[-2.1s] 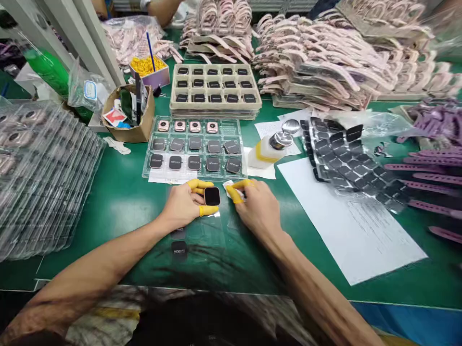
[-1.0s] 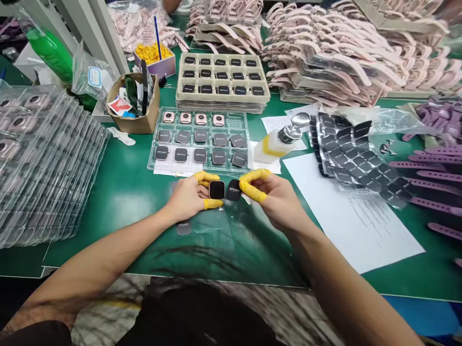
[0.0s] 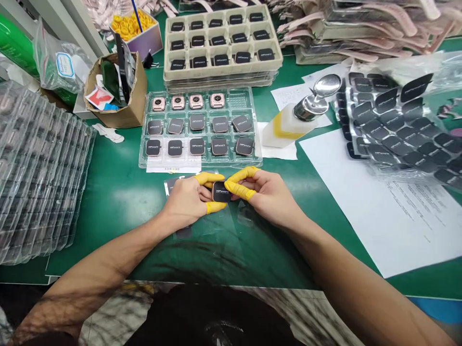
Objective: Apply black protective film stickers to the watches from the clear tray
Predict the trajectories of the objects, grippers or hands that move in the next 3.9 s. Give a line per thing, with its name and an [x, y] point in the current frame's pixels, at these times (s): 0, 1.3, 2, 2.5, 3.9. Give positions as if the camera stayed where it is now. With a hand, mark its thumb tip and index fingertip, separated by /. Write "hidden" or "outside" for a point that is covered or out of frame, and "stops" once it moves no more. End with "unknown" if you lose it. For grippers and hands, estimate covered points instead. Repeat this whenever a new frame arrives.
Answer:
pink square smartwatch body: [220, 192] [236, 98] stops
pink square smartwatch body: [217, 100] [217, 95] [229, 189] [226, 191] [221, 186]
white wiping cloth: [256, 180] [256, 180] [256, 180] [256, 180] [223, 195]
clear sheet of black stickers: [199, 219] [191, 202] [199, 223] stops
black film sticker: [222, 192] [236, 98] stops
left hand: [225, 208]/[225, 182] [214, 102]/[217, 99] [240, 195]/[224, 179] [238, 216]/[226, 186] [232, 210]/[226, 176]
right hand: [224, 186]/[228, 187] [207, 209]/[205, 206] [239, 194]/[238, 187] [258, 186]/[255, 194] [233, 187]/[231, 185]

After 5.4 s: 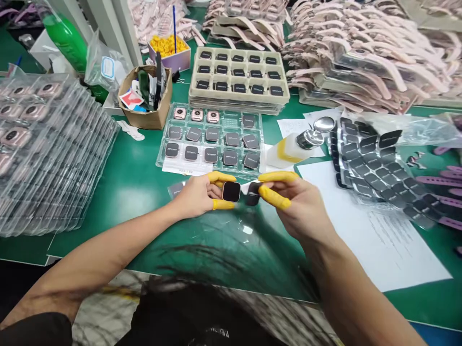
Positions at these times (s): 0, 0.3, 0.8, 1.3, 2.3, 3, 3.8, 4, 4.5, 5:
pink square smartwatch body: [231, 191] [228, 198] [229, 198] [228, 198] [228, 196] [233, 118] stops
pink square smartwatch body: [212, 116] [212, 116] [212, 116] [212, 116] [212, 116] hidden [222, 104] [227, 171] [228, 183] [228, 187]
clear sheet of black stickers: [213, 221] [213, 221] [213, 221] [213, 221] [213, 221] [202, 205] [211, 210] [214, 213] stops
black film sticker: [253, 193] [231, 198] [230, 198] [229, 198] [227, 196] [233, 118] stops
right hand: [259, 195]/[263, 187] [238, 195]/[241, 191] [238, 194]/[241, 189] [238, 193]/[240, 189] [238, 190]/[242, 183] [217, 209]/[215, 211] [234, 204]/[227, 201] [259, 188]/[263, 174] [261, 202]/[260, 206] [252, 187]/[254, 187]

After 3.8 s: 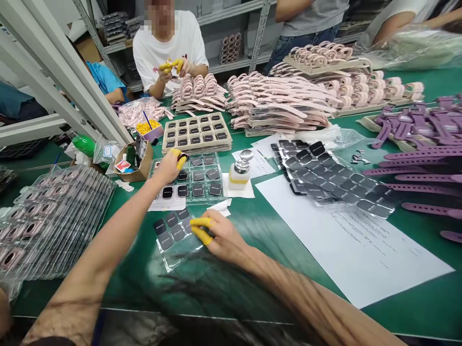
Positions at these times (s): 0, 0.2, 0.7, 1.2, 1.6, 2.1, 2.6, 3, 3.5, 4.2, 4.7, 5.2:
pink square smartwatch body: [183, 158] [191, 204] [192, 213] [194, 216] [198, 217] [195, 216] [185, 208] [188, 209] [198, 218] [202, 223] [190, 207] [184, 164]
white wiping cloth: [221, 207] [221, 207] [221, 207] [211, 211] [204, 203] [229, 214] [237, 208] stops
clear sheet of black stickers: [178, 236] [181, 239] [181, 239] [181, 239] [181, 239] [181, 239] [190, 242] [190, 240] [187, 241] [187, 241] [187, 241] [180, 230]
black film sticker: hidden hidden hidden hidden hidden hidden hidden hidden [202, 216] [201, 222] [190, 207] [184, 164]
left hand: [182, 164]/[184, 164] [195, 198]/[194, 199] [200, 217]/[194, 207] [199, 229]/[197, 208] [200, 233]/[199, 212] [196, 232]/[196, 209] [188, 218]/[189, 203] [190, 221]/[193, 206] [202, 230]/[201, 210] [203, 233]/[205, 214] [196, 219]/[192, 201] [184, 167]/[183, 161]
right hand: [196, 229]/[188, 227] [209, 213]/[203, 202] [210, 223]/[213, 226] [218, 213]/[221, 212] [204, 208]/[209, 213] [217, 212]/[220, 211] [198, 229]/[193, 219] [202, 225]/[197, 227] [202, 213]/[209, 209] [195, 219]/[205, 213] [199, 213]/[203, 208] [188, 236]/[188, 227]

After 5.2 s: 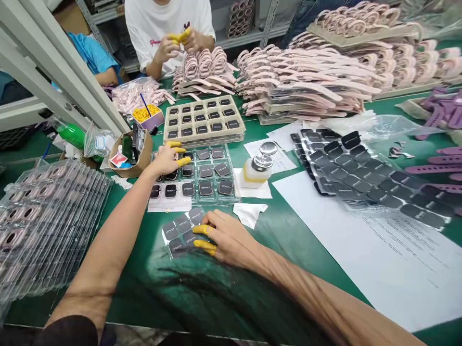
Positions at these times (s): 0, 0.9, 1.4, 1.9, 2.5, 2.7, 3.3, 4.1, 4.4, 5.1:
pink square smartwatch body: [175, 158] [174, 157] [206, 220] [202, 217] [204, 219] [203, 222] [184, 204] [194, 210] [209, 225] [211, 227]
white wiping cloth: [249, 212] [249, 212] [249, 212] [249, 212] [211, 208] [199, 221] [245, 214] stops
clear sheet of black stickers: [186, 236] [188, 245] [200, 254] [200, 254] [200, 254] [200, 254] [202, 254] [198, 255] stops
black film sticker: hidden hidden hidden hidden hidden hidden hidden [242, 252] [210, 226] [210, 227]
left hand: [189, 160]/[186, 153] [173, 159]/[172, 158] [217, 227]/[206, 206] [214, 239]/[206, 208] [210, 240]/[205, 214] [211, 241]/[207, 216] [191, 214]/[188, 198] [203, 228]/[195, 201] [211, 239]/[212, 216] [213, 239]/[213, 218]
right hand: [196, 243]/[195, 232] [197, 241]/[196, 230] [217, 230]/[211, 217] [227, 234]/[238, 237] [211, 212]/[214, 212] [209, 214]/[214, 216] [192, 240]/[186, 229] [222, 239]/[237, 241] [205, 222]/[216, 215] [205, 220]/[216, 217]

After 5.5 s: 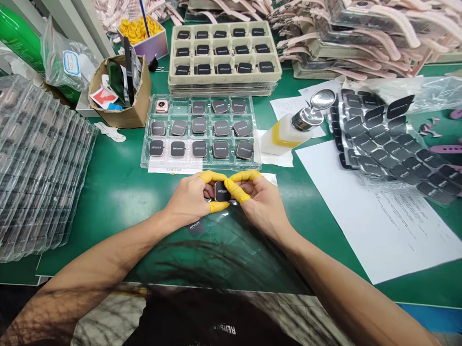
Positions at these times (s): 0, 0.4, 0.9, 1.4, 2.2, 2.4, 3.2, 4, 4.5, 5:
pink square smartwatch body: [222, 191] [198, 156] [176, 111] stops
pink square smartwatch body: [162, 106] [162, 106] [162, 105] [163, 104] [220, 199] [216, 186] [215, 184] [200, 163] [216, 183] [218, 190]
white wiping cloth: [270, 179] [270, 179] [270, 179] [270, 179] [270, 179] [270, 179] [248, 183] [261, 186] stops
clear sheet of black stickers: [218, 222] [201, 208] [206, 209] [208, 213] [218, 224] [218, 224] [218, 224] [196, 221] [222, 245] [211, 246]
black film sticker: [222, 191] [198, 156] [176, 111] stops
black film sticker: hidden hidden hidden hidden hidden hidden hidden hidden [222, 218] [229, 191]
left hand: [225, 205]/[226, 183] [207, 149]/[198, 147] [167, 98]/[165, 94] [169, 108]/[169, 107] [230, 229]/[229, 191] [232, 208]/[223, 175] [226, 204]/[217, 174] [217, 190]/[201, 157] [234, 215]/[219, 175] [226, 206]/[222, 178]
right hand: [225, 183]/[233, 179] [217, 195]/[213, 188] [222, 198]/[215, 195] [224, 199]/[217, 195] [237, 193]/[237, 196] [255, 192]/[255, 199] [251, 174]/[250, 176] [198, 215]/[184, 226] [230, 214]/[230, 213] [229, 190]/[232, 182]

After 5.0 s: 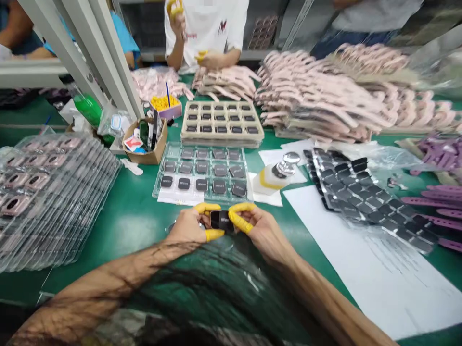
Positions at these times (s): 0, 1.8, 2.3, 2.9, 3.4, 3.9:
pink square smartwatch body: [218, 220] [208, 222] [190, 189] [183, 175] [178, 164] [173, 153]
clear sheet of black stickers: [220, 255] [220, 255] [212, 237] [196, 283] [215, 303] [220, 265]
black film sticker: [226, 221] [208, 222] [190, 189] [183, 175] [178, 164] [173, 153]
left hand: [225, 236]/[222, 210] [222, 210]/[211, 214] [195, 180]/[194, 181] [193, 147]/[191, 148] [185, 173]/[184, 178] [173, 183]/[160, 176]

